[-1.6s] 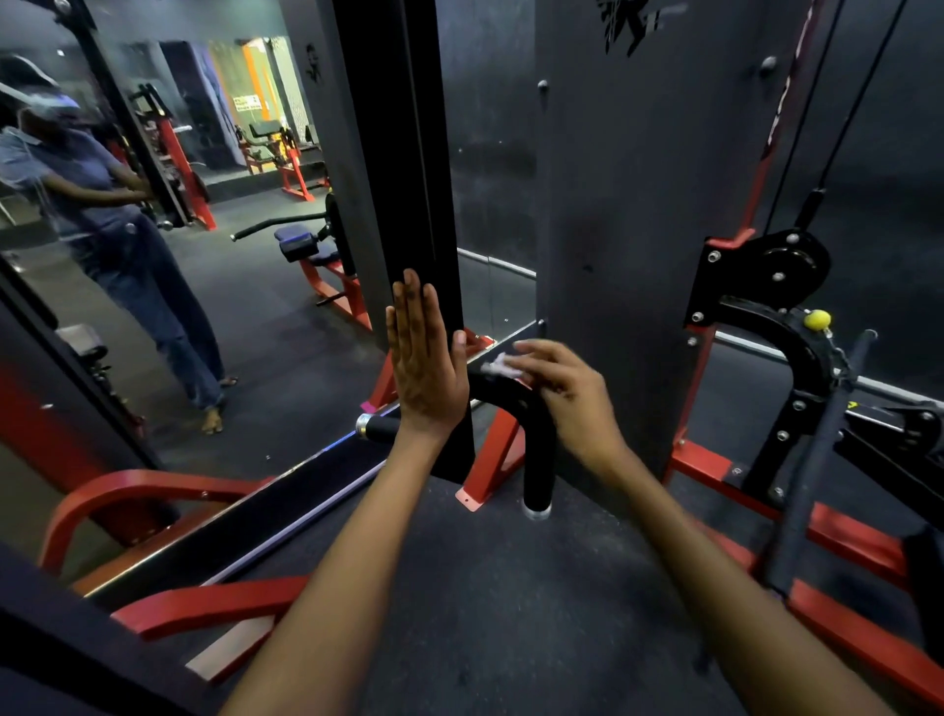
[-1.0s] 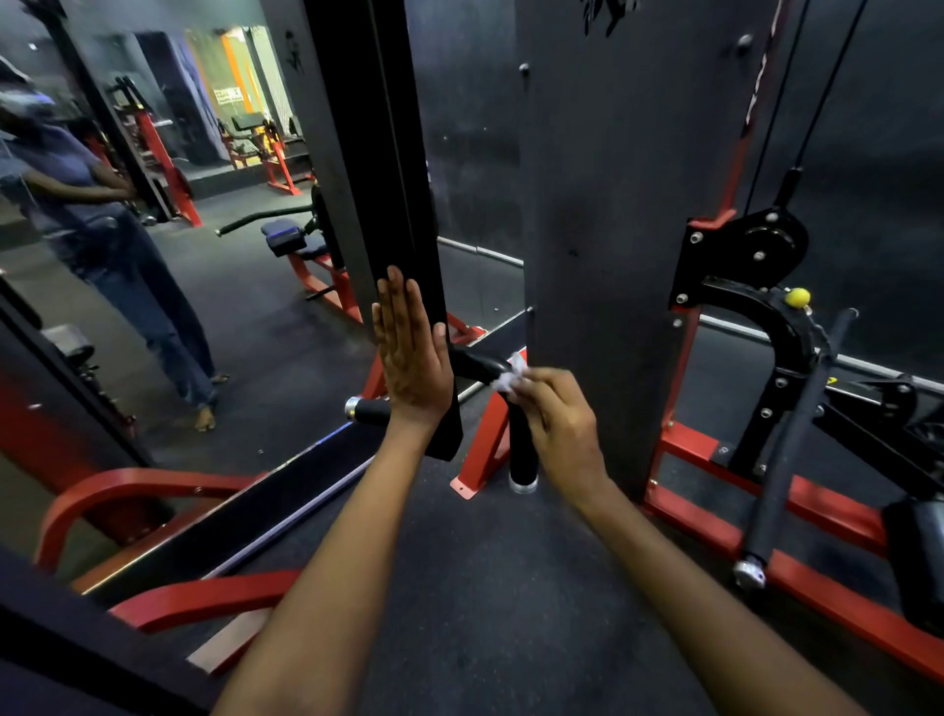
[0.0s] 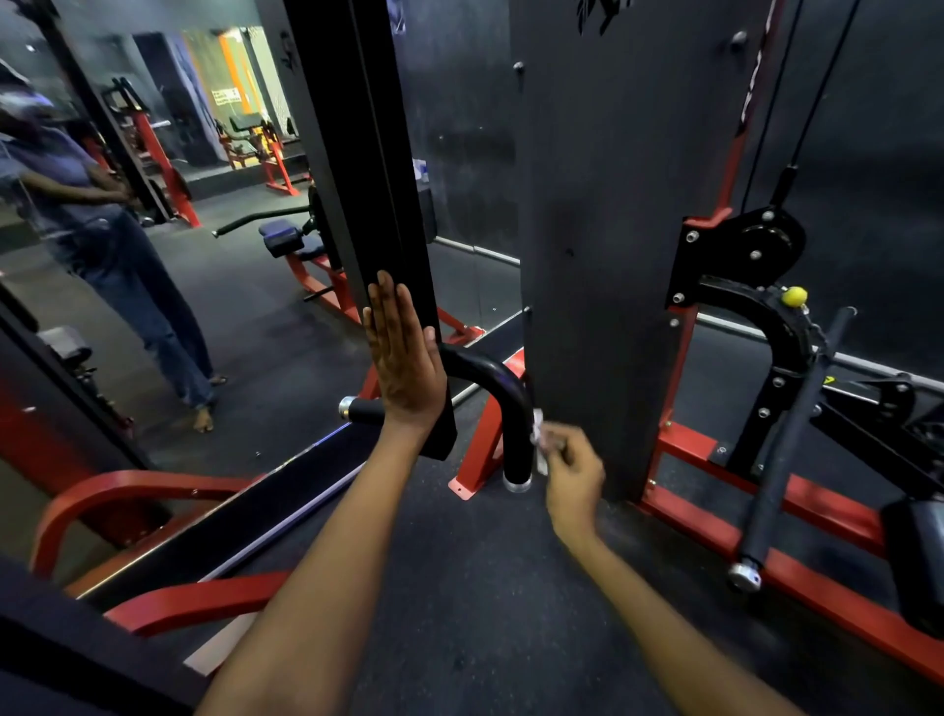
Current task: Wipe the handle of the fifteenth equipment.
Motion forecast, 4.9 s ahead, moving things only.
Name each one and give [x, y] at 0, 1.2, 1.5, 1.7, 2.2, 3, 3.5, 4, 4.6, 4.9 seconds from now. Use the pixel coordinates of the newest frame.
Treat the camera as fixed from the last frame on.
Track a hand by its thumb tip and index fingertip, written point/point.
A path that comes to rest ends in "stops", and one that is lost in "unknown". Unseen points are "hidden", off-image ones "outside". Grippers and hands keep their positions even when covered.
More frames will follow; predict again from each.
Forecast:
small white wipe: [538, 440] [532, 403] [528, 380] [515, 453] [520, 471] [539, 470] [539, 455] [541, 439] [503, 355] [483, 372]
right hand: [535, 443]/[530, 431] [540, 426]/[526, 407] [529, 405]/[528, 389] [526, 469]/[517, 450] [520, 482]/[510, 468] [555, 468]/[537, 456] [539, 444]/[516, 441] [523, 425]/[512, 432] [518, 372]/[504, 359] [511, 390]/[494, 376]

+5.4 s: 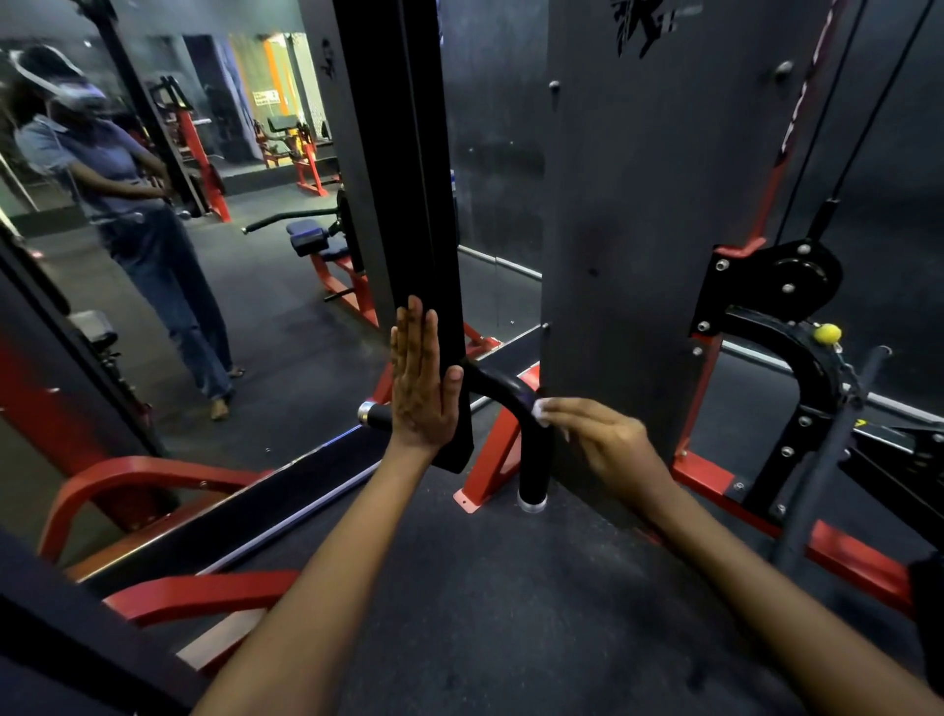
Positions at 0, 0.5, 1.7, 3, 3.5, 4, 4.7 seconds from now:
small white wipe: [541, 410] [558, 442] [516, 386] hidden [560, 429] [556, 513] [309, 488]
left hand: [450, 352]/[423, 300] [449, 355]/[419, 312] [446, 375]/[415, 335] [455, 378]/[420, 341] [453, 381]/[417, 343] [418, 439]/[397, 389] [248, 511]/[238, 482]
right hand: [571, 420]/[545, 403] [546, 426]/[530, 427] [544, 421]/[533, 396] [535, 423]/[512, 414] [545, 433]/[525, 431] [552, 512]/[542, 518] [309, 473]/[331, 490]

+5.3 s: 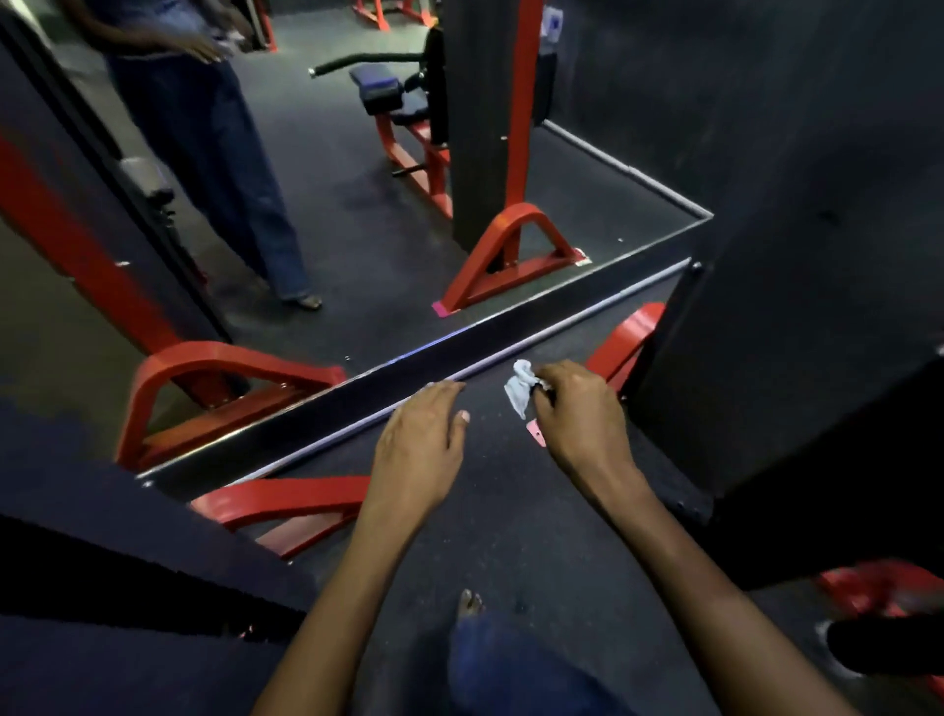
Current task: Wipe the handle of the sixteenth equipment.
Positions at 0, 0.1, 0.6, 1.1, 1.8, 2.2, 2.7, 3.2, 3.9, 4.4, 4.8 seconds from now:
small white wipe: [521, 387] [539, 360] [633, 314] [701, 325] [664, 509] [653, 497] [708, 484] [687, 466] [677, 526] [665, 503] [679, 541]
left hand: [461, 407]/[458, 375] [476, 377]/[476, 349] [598, 309]/[615, 297] [682, 320]/[716, 316] [882, 468]/outside [878, 450]/outside [873, 463]/outside [866, 448]/outside [872, 443]/outside [869, 442]/outside [871, 445]/outside
right hand: [533, 368]/[533, 379] [550, 348]/[547, 356] [651, 303]/[653, 309] [698, 321]/[712, 318] [669, 512]/[677, 505] [649, 499]/[677, 494] [665, 483]/[716, 485] [611, 458]/[670, 467] [718, 592]/[700, 524] [654, 526]/[662, 517] [670, 533]/[684, 522]

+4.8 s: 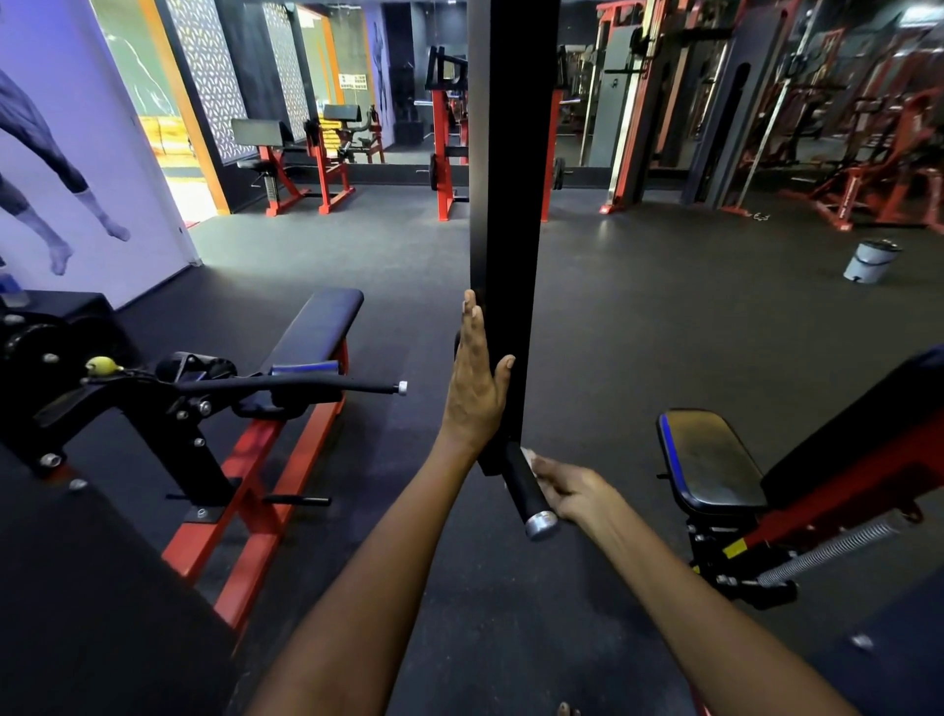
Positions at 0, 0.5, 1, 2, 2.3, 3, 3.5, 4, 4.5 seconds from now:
small white wipe: [528, 458] [497, 491] [539, 498] [523, 469] [533, 458] [516, 506] [653, 417] [651, 360] [568, 325]
left hand: [507, 345]/[471, 295] [500, 348]/[466, 299] [501, 349]/[465, 300] [506, 352]/[477, 302] [509, 360]/[500, 308] [532, 370]/[499, 312] [605, 397]/[620, 361] [607, 355]/[600, 342] [542, 340]/[530, 334]
right hand: [524, 468]/[513, 465] [517, 489]/[507, 479] [543, 504]/[538, 502] [532, 474]/[520, 469] [536, 453]/[521, 459] [530, 521]/[508, 509] [639, 422]/[640, 426] [655, 358]/[649, 357] [576, 322]/[573, 325]

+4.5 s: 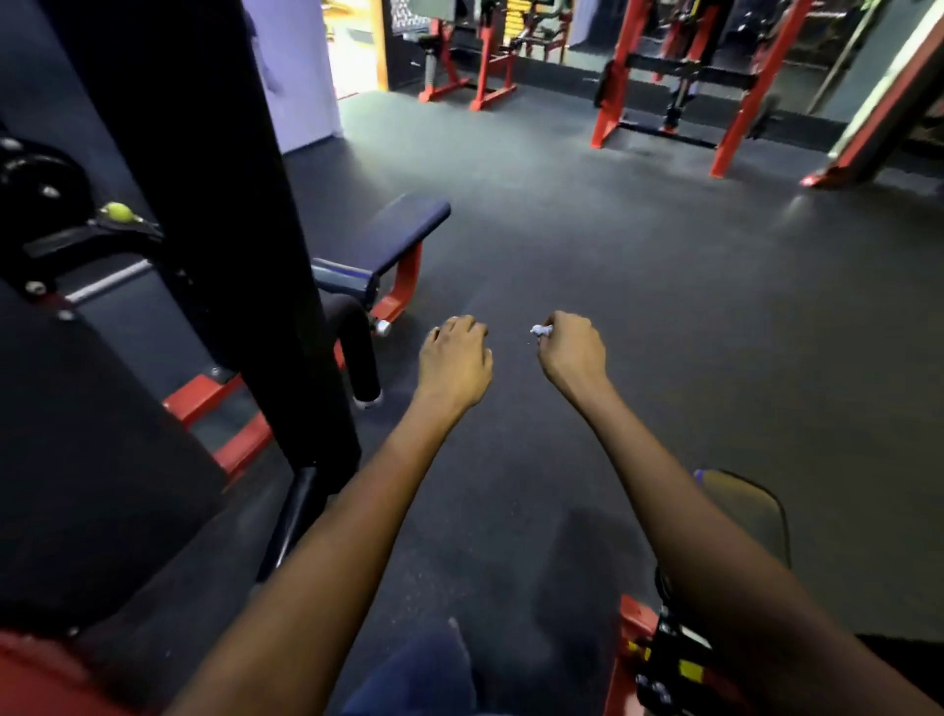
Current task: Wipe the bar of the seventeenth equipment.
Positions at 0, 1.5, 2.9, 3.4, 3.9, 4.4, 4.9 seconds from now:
small white wipe: [541, 331] [396, 184] [321, 299] [366, 319] [293, 295] [283, 291] [309, 307]
left hand: [484, 341]/[480, 326] [384, 219]/[368, 214] [377, 325]/[352, 333] [380, 326]/[353, 333] [368, 327]/[341, 329] [351, 306]/[341, 323] [343, 315]/[338, 334]
right hand: [551, 331]/[552, 334] [397, 179]/[395, 183] [343, 298]/[330, 309] [371, 306]/[365, 318] [306, 279]/[290, 289] [297, 279]/[282, 292] [312, 288]/[308, 305]

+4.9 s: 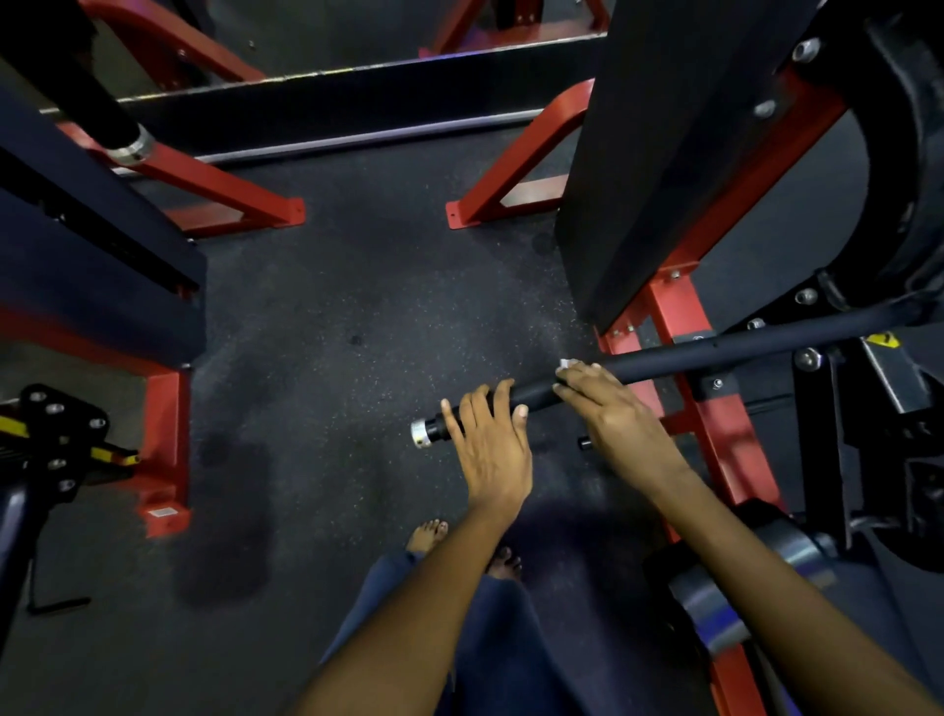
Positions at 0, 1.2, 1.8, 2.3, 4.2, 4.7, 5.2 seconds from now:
small white wipe: [566, 365] [573, 365] [755, 334] [757, 330] [823, 317] [754, 329] [860, 339]
left hand: [513, 404]/[501, 386] [523, 402]/[501, 380] [616, 393]/[572, 357] [639, 386]/[618, 346] [665, 380]/[640, 341] stops
right hand: [606, 397]/[578, 371] [626, 396]/[597, 370] [770, 377]/[745, 339] [758, 355]/[737, 337] [802, 348]/[787, 329] [759, 359]/[740, 338] [874, 344]/[876, 323]

